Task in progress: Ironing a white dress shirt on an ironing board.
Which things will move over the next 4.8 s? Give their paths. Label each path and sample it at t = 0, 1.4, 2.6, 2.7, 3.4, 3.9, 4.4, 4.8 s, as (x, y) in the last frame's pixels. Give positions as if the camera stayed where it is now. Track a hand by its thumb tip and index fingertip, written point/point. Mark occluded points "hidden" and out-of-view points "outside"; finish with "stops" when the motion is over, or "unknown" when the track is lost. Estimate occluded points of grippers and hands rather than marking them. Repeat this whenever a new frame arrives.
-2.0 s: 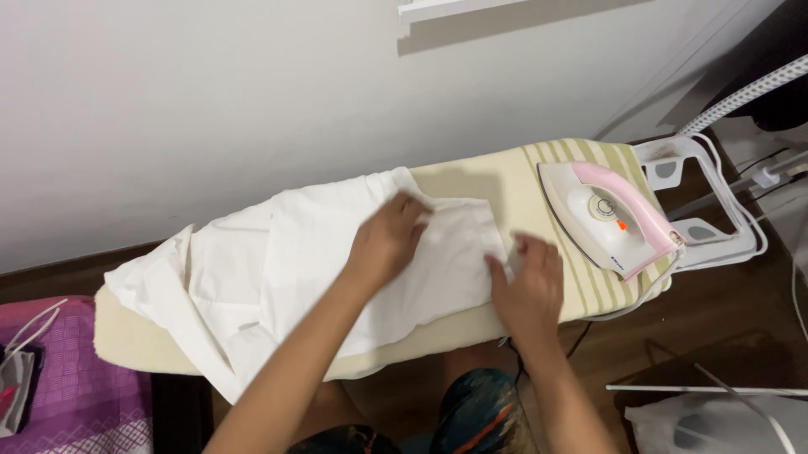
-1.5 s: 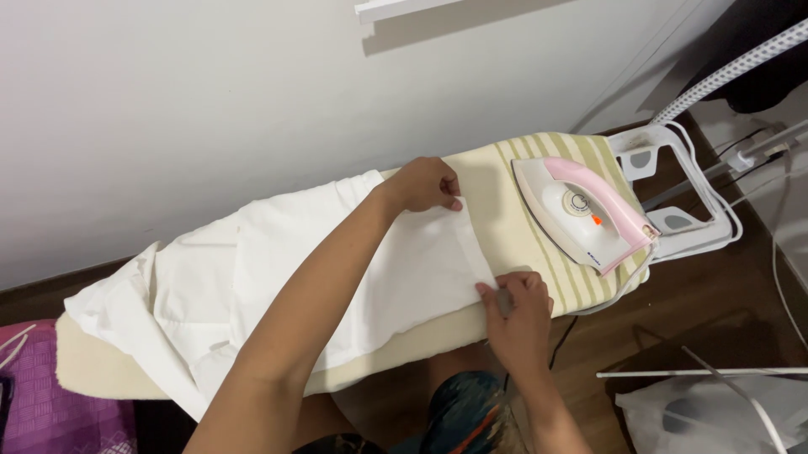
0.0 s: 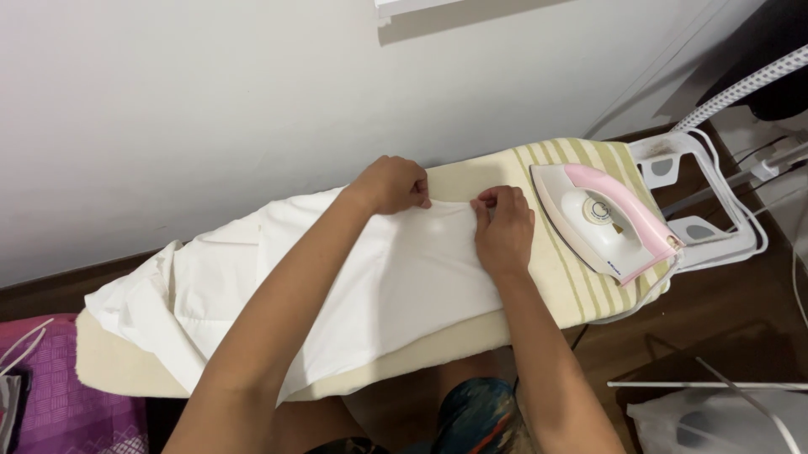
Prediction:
pink and white iron: (601, 221) (601, 221) (601, 221) (601, 221) (485, 261) (502, 237) (543, 262) (482, 287)
left hand: (425, 207)/(415, 200) (460, 307)/(448, 243) (469, 360)/(455, 300) (466, 372)/(461, 314) (365, 389)/(360, 373) (378, 381)/(375, 365) (378, 381)/(370, 362) (375, 381)/(369, 362)
right hand: (476, 203)/(484, 201) (510, 283)/(517, 287) (431, 258)/(434, 211) (463, 239)/(484, 186) (462, 259)/(507, 247) (484, 234)/(522, 214) (529, 277)/(552, 249) (484, 258)/(524, 247)

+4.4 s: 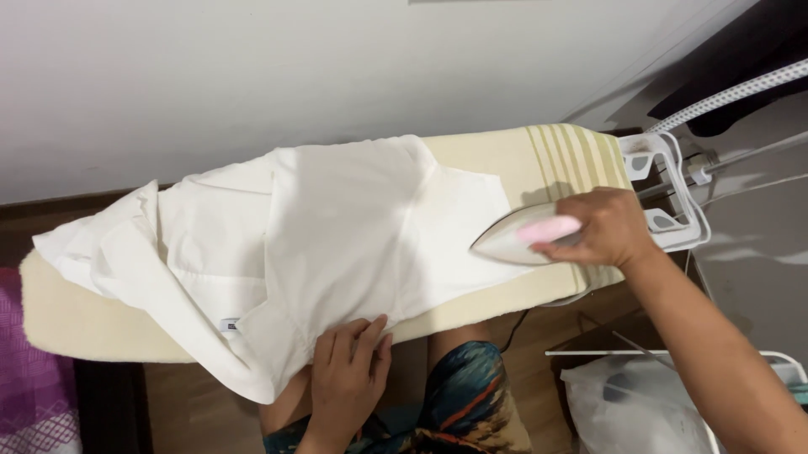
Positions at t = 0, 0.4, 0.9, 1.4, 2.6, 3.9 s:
pink and white iron: (545, 235) (492, 254) (451, 250) (447, 245) (439, 321) (512, 201)
right hand: (535, 246)/(554, 223) (503, 222)/(534, 218) (458, 212)/(489, 205) (456, 218)/(479, 194) (440, 290)/(462, 256) (486, 193)/(538, 184)

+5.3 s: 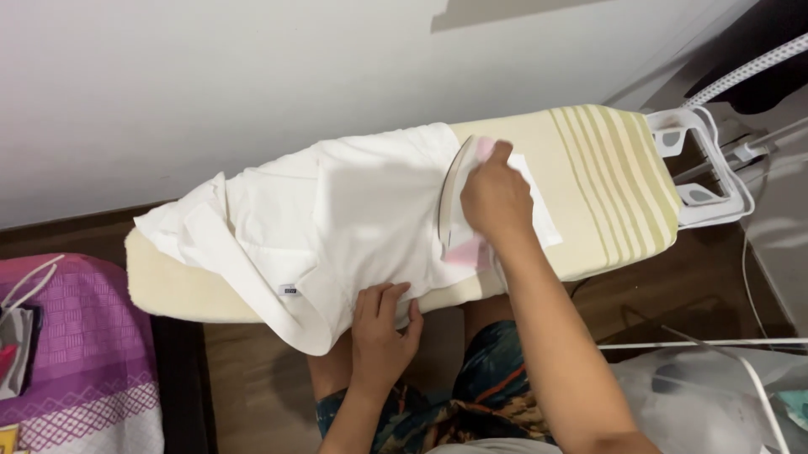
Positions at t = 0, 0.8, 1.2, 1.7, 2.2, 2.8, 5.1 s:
pink and white iron: (472, 202) (481, 220) (565, 198) (518, 188) (469, 197) (542, 221) (660, 202)
left hand: (412, 303)/(406, 286) (409, 306)/(402, 288) (411, 305)/(404, 287) (410, 306)/(404, 290) (404, 312)/(402, 295) (392, 319)/(398, 294) unknown
right hand: (479, 173)/(507, 152) (487, 202)/(501, 166) (580, 181)/(574, 151) (523, 156)/(550, 152) (478, 177)/(509, 141) (556, 204)/(566, 168) unknown

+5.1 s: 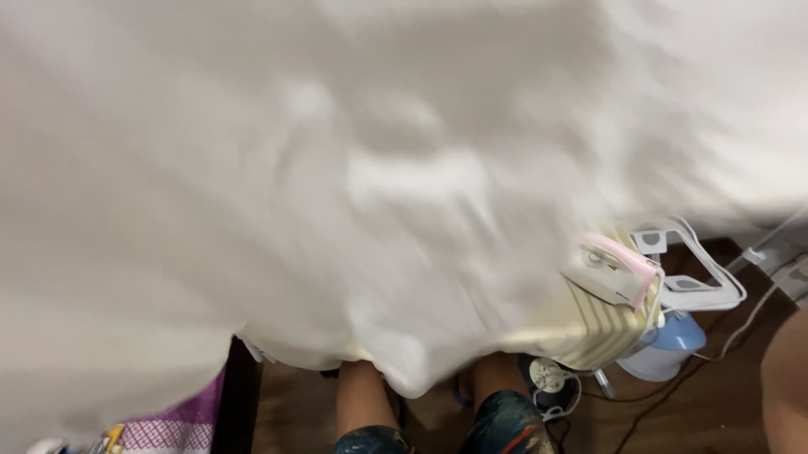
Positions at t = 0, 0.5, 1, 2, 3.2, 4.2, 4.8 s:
white shirt: hidden (378, 340) (391, 341) (402, 360) (407, 355) (403, 359) (397, 361)
pink and white iron: (609, 270) (609, 270) (609, 270) (461, 264) (437, 257) (464, 239) (440, 258)

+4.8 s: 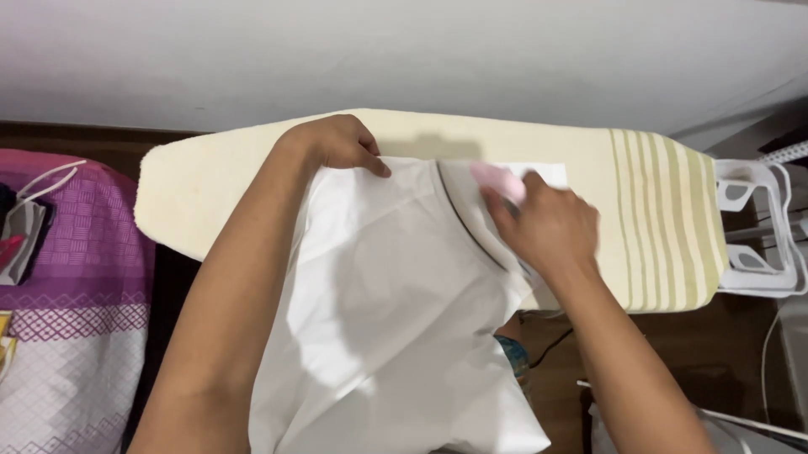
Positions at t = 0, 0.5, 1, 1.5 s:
pink and white iron: (492, 212) (509, 246) (500, 232) (561, 207)
right hand: (485, 193)/(523, 202) (504, 231)/(540, 226) (497, 219)/(535, 219) (557, 211)/(589, 199)

